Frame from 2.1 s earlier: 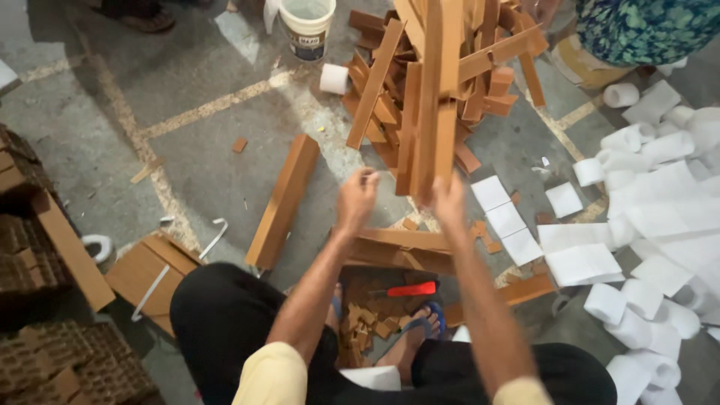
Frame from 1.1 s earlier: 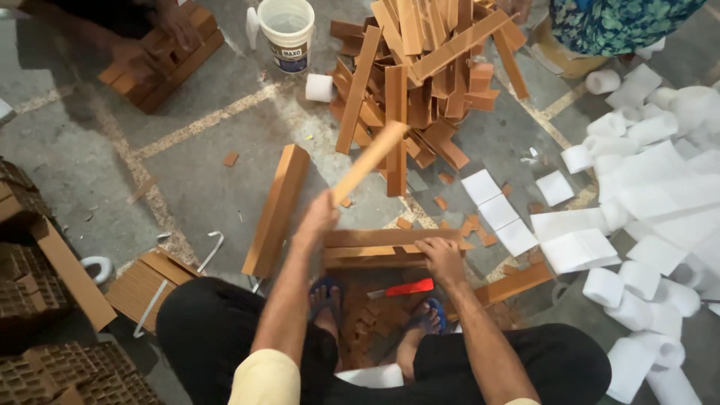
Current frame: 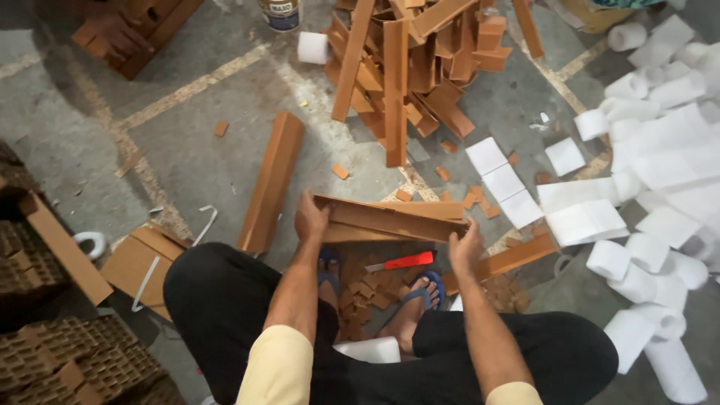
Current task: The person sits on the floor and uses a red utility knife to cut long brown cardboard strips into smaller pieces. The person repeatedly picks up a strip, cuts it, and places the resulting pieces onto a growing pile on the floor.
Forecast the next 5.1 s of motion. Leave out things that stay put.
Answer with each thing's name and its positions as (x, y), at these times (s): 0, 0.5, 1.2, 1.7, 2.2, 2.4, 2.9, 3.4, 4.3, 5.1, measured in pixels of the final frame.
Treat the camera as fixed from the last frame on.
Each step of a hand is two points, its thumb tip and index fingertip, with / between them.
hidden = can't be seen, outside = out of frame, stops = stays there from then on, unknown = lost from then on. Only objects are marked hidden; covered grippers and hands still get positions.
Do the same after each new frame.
red utility knife: (405, 262) (405, 262) (405, 264) (418, 240) (405, 219) (403, 216) (399, 220) (395, 207) (409, 221) (406, 208)
brown cardboard angle strip: (389, 219) (392, 217) (398, 215) (395, 211) (397, 203) stops
notched brown cardboard template strip: (389, 224) (391, 221) (397, 220) (394, 217) (397, 209) stops
left hand: (333, 203)/(313, 191) (319, 201)/(318, 198) (382, 204)/(382, 203) (379, 202)/(380, 202) (384, 199)/(385, 197) (385, 198)/(386, 197) (382, 198)/(383, 198) (387, 197)/(388, 193) stops
right hand: (453, 231)/(469, 216) (451, 223)/(471, 214) (410, 260)/(406, 254) (418, 254)/(429, 240) (401, 232)/(414, 217) (399, 232)/(410, 218) (396, 233)/(405, 231) (396, 214)/(402, 215) (404, 233)/(419, 223) (404, 223)/(410, 226)

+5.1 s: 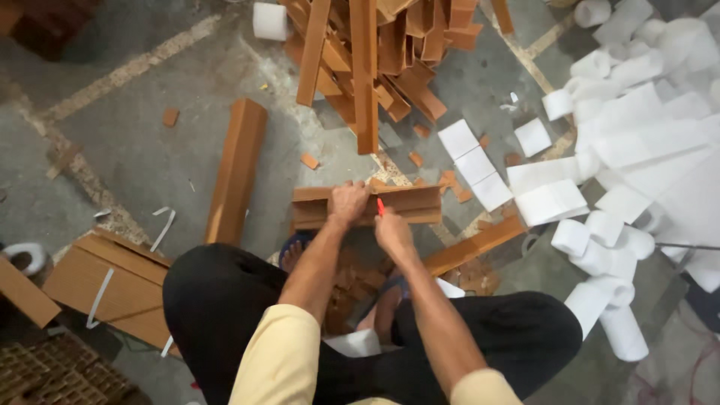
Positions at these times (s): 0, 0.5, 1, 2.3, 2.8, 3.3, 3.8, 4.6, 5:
red utility knife: (380, 207) (371, 251) (380, 254) stops
brown cardboard angle strip: (369, 200) (368, 210) (369, 203) (437, 199) (415, 199) (379, 125) hidden hidden hidden
brown cardboard angle strip: hidden hidden (237, 189) (237, 189) (237, 189) (237, 189) (234, 185) (334, 161) (376, 203)
notched brown cardboard template strip: (369, 207) (369, 220) (369, 219) hidden hidden (368, 219) (368, 219) (373, 234) (378, 231)
left hand: (362, 199)/(363, 197) (348, 214)/(354, 196) (354, 215)/(358, 200) (423, 201)/(413, 198) (399, 188)/(396, 186) (355, 151)/(356, 145) (250, 189)/(220, 184) (316, 186)/(316, 175) (353, 203)/(349, 198)
right hand: (379, 223)/(385, 225) (382, 251)/(381, 247) (379, 200)/(374, 198) (428, 204)/(426, 202) (408, 219)/(410, 228) (379, 198)/(381, 187) (387, 180)/(389, 164) (412, 231)/(405, 221) (414, 236)/(409, 227)

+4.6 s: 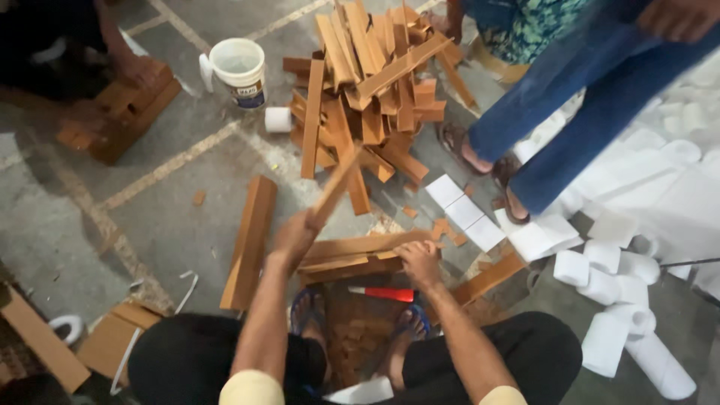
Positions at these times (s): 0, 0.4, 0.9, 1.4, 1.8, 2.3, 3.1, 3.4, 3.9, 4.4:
red utility knife: (385, 294) (385, 294) (385, 294) (385, 294) (385, 294) (371, 293) (397, 260) (377, 261) (375, 259) (369, 247)
brown cardboard angle strip: (325, 202) (367, 237) (360, 253) (365, 251) (364, 249) (365, 246) stops
notched brown cardboard template strip: (367, 262) (370, 259) (359, 262) (365, 257) (363, 253) (365, 251) (365, 253) (366, 251) (365, 247) (363, 246)
left hand: (313, 226)/(313, 218) (348, 241)/(344, 238) (310, 250)/(313, 248) (295, 247)/(294, 244) (293, 248)/(293, 244) (348, 245)/(348, 240) (352, 244)/(353, 245) (355, 243)/(356, 243) (357, 242)/(359, 242) (360, 245)/(361, 237)
right hand: (403, 259)/(396, 251) (406, 263)/(400, 256) (406, 249)/(401, 241) (414, 244)/(434, 227) (420, 242)/(439, 226) (386, 294)/(378, 284) (395, 274)/(399, 263) (375, 273)/(384, 261) (373, 270)/(382, 269) (372, 255)/(379, 255)

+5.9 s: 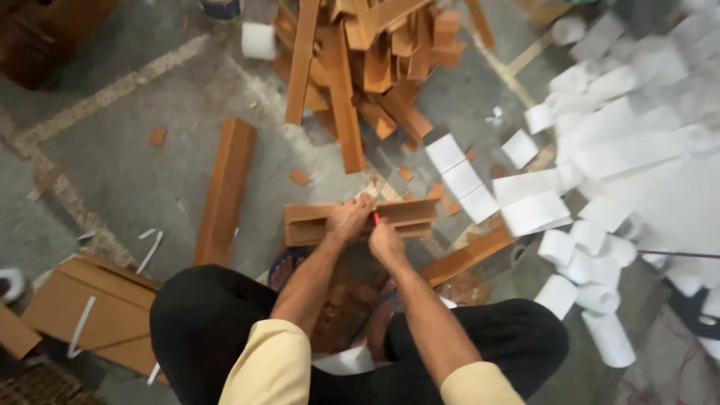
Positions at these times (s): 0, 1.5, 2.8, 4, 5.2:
red utility knife: (376, 217) (393, 282) stops
brown cardboard angle strip: (362, 216) (393, 197) (460, 233) (387, 156) outside
brown cardboard angle strip: (225, 192) (225, 192) (225, 192) (225, 192) (239, 186)
notched brown cardboard template strip: (362, 223) (385, 231) (375, 246) (375, 246) (364, 233)
left hand: (365, 221)/(367, 202) (374, 230)/(376, 223) (456, 233)/(454, 231) (378, 173)/(377, 161) (252, 208)/(228, 193)
right hand: (378, 226)/(382, 224) (405, 193)/(401, 190) (471, 232)/(453, 231) (372, 244)/(372, 225) (403, 237)/(399, 228)

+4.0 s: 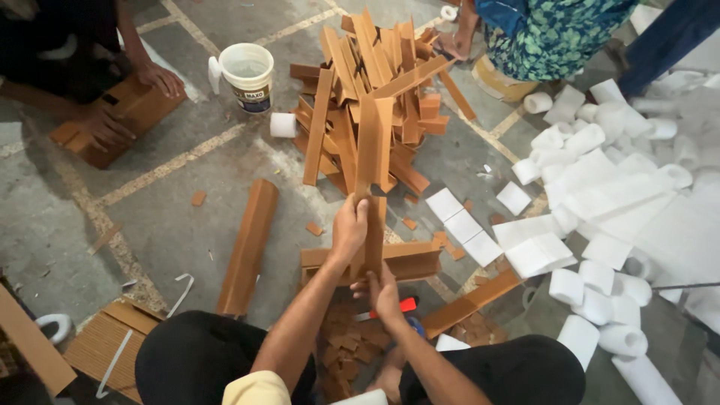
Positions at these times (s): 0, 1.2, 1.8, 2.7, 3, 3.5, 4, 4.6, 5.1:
red utility knife: (403, 306) (403, 306) (403, 306) (403, 306) (403, 306) (384, 314) (382, 305) (375, 270) (372, 271)
brown cardboard angle strip: (372, 189) (373, 71) (373, 71) (373, 71) (373, 71) (373, 71) (373, 71) hidden hidden
brown cardboard angle strip: (248, 247) (256, 240) (371, 252) (365, 267) (361, 265) (366, 267) stops
left hand: (364, 199)/(364, 192) (268, 250)/(248, 238) (347, 256)/(342, 254) (292, 257)/(289, 255) (290, 257)/(289, 254) (353, 258)/(356, 255) (349, 256)/(351, 256) (354, 258)/(355, 258) (356, 259)/(358, 258)
right hand: (370, 271)/(370, 257) (402, 274)/(398, 266) (404, 271)/(401, 263) (417, 268)/(438, 253) (422, 264)/(442, 248) (398, 317)/(395, 313) (391, 319)/(391, 307) (378, 291)/(387, 275) (373, 289)/(382, 284)

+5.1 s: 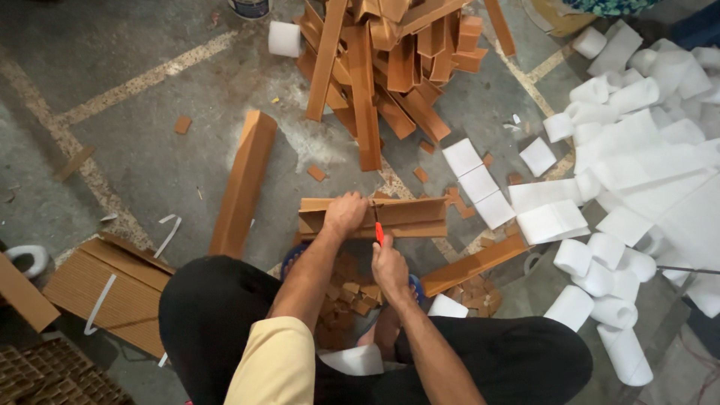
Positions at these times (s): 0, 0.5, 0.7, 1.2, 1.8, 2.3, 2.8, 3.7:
red utility knife: (379, 230) (372, 213) (373, 214) (395, 251) (387, 222) (383, 215) (387, 236) (402, 245)
left hand: (360, 208)/(361, 206) (360, 223)/(363, 205) (361, 212)/(364, 206) (360, 213)/(365, 208) (367, 201)/(368, 202) (372, 210)/(372, 198) (369, 203)/(371, 200) (347, 181)/(345, 176)
right hand: (375, 244)/(385, 239) (375, 227)/(379, 224) (373, 227)/(380, 229) (390, 256)/(401, 248) (383, 237)/(396, 226) (383, 227)/(390, 227) (387, 249)/(394, 250) (391, 259)/(407, 246)

